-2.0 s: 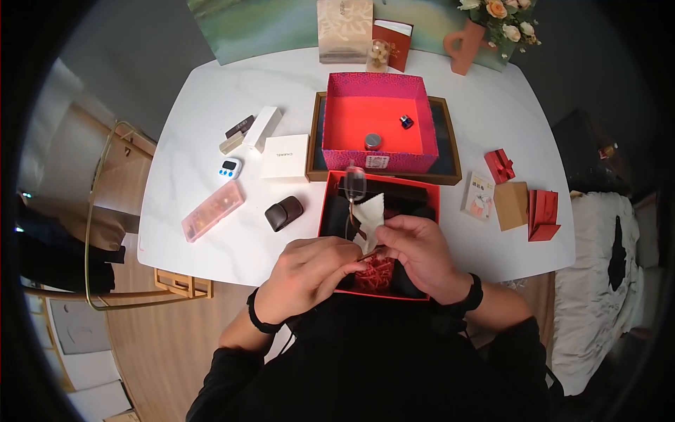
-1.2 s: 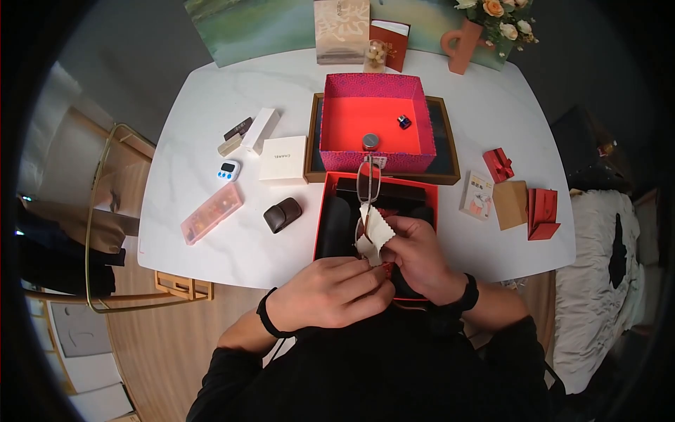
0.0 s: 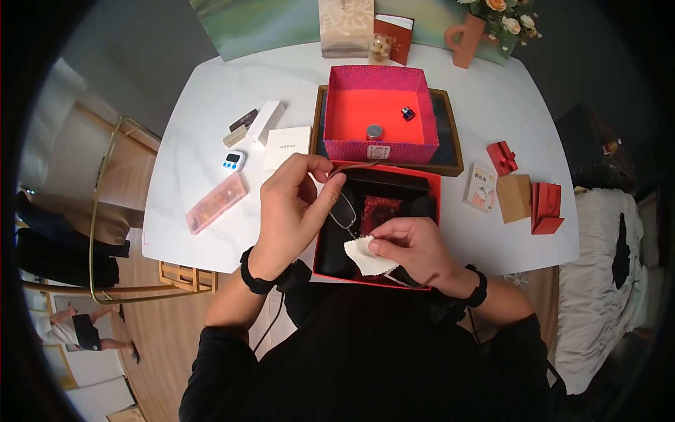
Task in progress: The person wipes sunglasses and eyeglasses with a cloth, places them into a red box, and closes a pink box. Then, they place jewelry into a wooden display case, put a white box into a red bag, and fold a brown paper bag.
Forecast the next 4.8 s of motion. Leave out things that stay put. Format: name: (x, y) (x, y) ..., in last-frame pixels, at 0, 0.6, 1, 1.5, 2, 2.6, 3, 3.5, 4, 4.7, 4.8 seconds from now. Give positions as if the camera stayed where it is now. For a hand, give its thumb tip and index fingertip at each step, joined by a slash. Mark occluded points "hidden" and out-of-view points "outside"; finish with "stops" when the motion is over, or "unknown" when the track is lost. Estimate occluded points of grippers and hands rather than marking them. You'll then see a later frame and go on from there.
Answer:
thin-framed eyeglasses: (353, 234) (350, 236) (352, 233) (358, 239) (362, 241) (371, 253) stops
white cleaning cloth: (368, 256) (369, 252) (367, 250) (370, 258) (369, 267) (375, 277) stops
left hand: (339, 180)/(331, 173) (347, 232)/(344, 228) (344, 235)/(348, 229) (349, 241)/(352, 232) (358, 242)/(354, 244) (364, 257)/(358, 255) (367, 255)/(363, 252) stops
right hand: (370, 244)/(367, 242) (371, 248)/(371, 240) (375, 241)/(373, 228) (372, 256)/(373, 247) (372, 251)/(368, 249) (368, 269)/(362, 270) (371, 269)/(365, 268) (372, 265)/(368, 266) (372, 268)/(367, 267) (370, 269)/(372, 272) (370, 268)/(372, 272)

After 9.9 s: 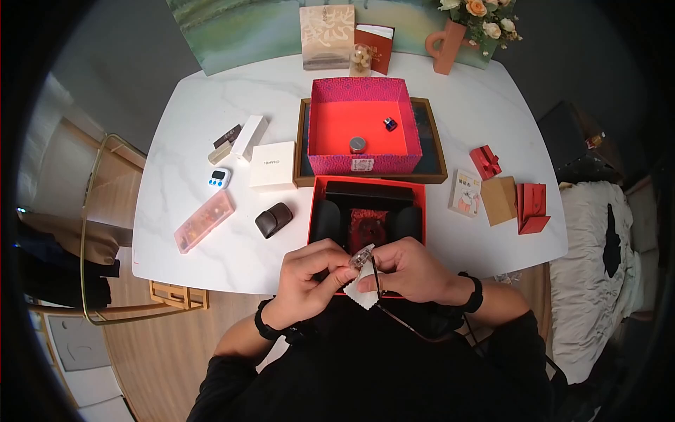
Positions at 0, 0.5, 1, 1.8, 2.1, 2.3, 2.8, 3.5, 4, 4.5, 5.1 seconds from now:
thin-framed eyeglasses: (364, 267) (355, 252) (360, 260) (354, 253) (347, 251) (348, 250) (357, 258) (362, 270) (360, 272) (339, 255) (363, 277)
white cleaning cloth: (363, 287) (361, 272) (360, 280) (359, 274) (358, 266) (357, 264) (359, 267) (361, 277) (362, 266) (362, 266) (366, 255)
left hand: (354, 269)/(352, 265) (347, 257)/(345, 251) (349, 265)/(346, 259) (344, 258)/(344, 252) (335, 253)/(330, 247) (336, 251)/(334, 247) (344, 262)/(342, 256) (347, 264)/(346, 259) (348, 267)/(348, 264) (327, 259)/(320, 255) (347, 271)/(347, 265)
right hand: (358, 285)/(359, 286) (358, 272)/(347, 273) (353, 282)/(339, 272) (349, 272)/(344, 282) (353, 281)/(349, 291) (352, 277)/(348, 286) (349, 282)/(342, 288) (352, 289)/(344, 290) (354, 280)/(341, 283) (356, 284)/(349, 295) (357, 279)/(346, 284)

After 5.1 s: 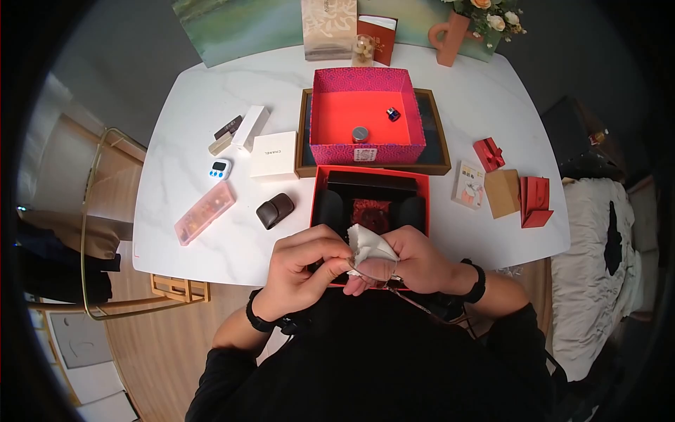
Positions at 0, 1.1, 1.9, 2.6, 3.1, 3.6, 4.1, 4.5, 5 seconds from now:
thin-framed eyeglasses: (366, 268) (287, 209) (307, 212) (314, 216) (333, 224) (351, 236) (363, 243) (365, 246) (370, 253)
white cleaning cloth: (369, 246) (404, 205) (404, 208) (385, 190) (366, 194) (355, 201) (356, 207) (362, 218) (367, 229)
left hand: (350, 262)/(349, 255) (269, 207)/(273, 201) (285, 206)/(300, 206) (296, 211)/(309, 216) (316, 219)/(329, 219) (333, 230)/(342, 234) (352, 240)/(357, 243) (355, 245)/(359, 245) (359, 252)/(359, 252)
right hand: (360, 270)/(349, 275) (395, 221)/(384, 222) (397, 224)/(397, 215) (387, 194)/(378, 200) (383, 185)/(358, 202) (371, 199)/(366, 211) (360, 209)/(357, 203) (357, 220)/(366, 216) (363, 227)/(366, 221)

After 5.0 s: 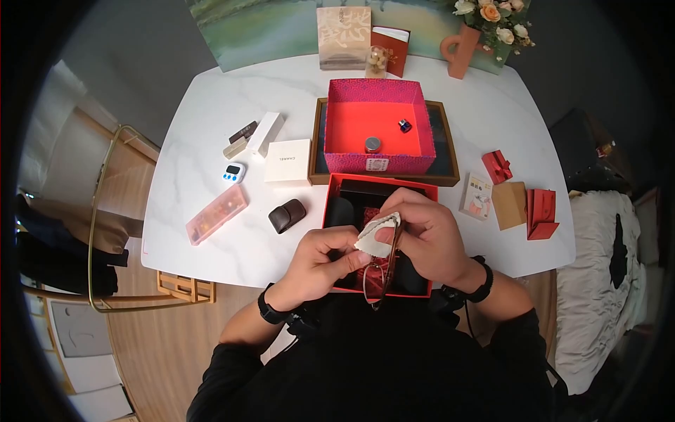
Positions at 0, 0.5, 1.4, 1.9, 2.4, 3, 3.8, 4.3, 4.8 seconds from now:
white cleaning cloth: (378, 235) (389, 232) (389, 235) (394, 244) (395, 246) (392, 241) (385, 222) (380, 226) (382, 244)
right hand: (374, 233)/(377, 227) (383, 234)/(372, 224) (377, 240)/(384, 231) (385, 248)/(381, 238) (385, 254)/(383, 240) (394, 246)/(383, 225) (400, 215)/(391, 208) (391, 223)/(382, 216) (380, 239)/(377, 230)

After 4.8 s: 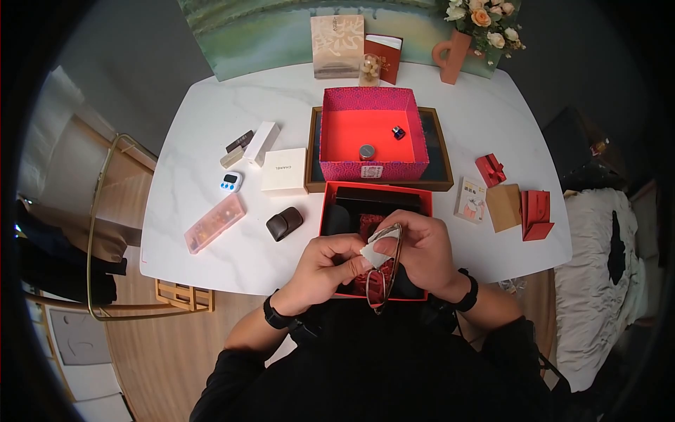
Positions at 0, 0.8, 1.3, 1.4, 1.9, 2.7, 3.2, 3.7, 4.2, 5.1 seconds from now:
white cleaning cloth: (378, 249) (378, 251) (380, 249) (379, 250) (379, 247) (385, 260) (387, 262) (387, 255) (381, 241) (372, 228)
left hand: (370, 261)/(375, 261) (372, 263)/(374, 265) (368, 260)/(369, 263) (369, 263)/(370, 266) (364, 260)/(367, 260) (368, 269)/(368, 267) (369, 268)/(368, 269) (368, 272)/(366, 272) (366, 265)/(364, 269) (367, 252)/(371, 262)
right hand: (375, 244)/(373, 236) (374, 248)/(370, 239) (373, 250)/(370, 239) (373, 252)/(370, 240) (380, 244)/(371, 232) (381, 260)/(369, 250) (385, 258)/(378, 246) (386, 257)/(370, 241) (382, 241)/(391, 213) (379, 235)/(374, 232)

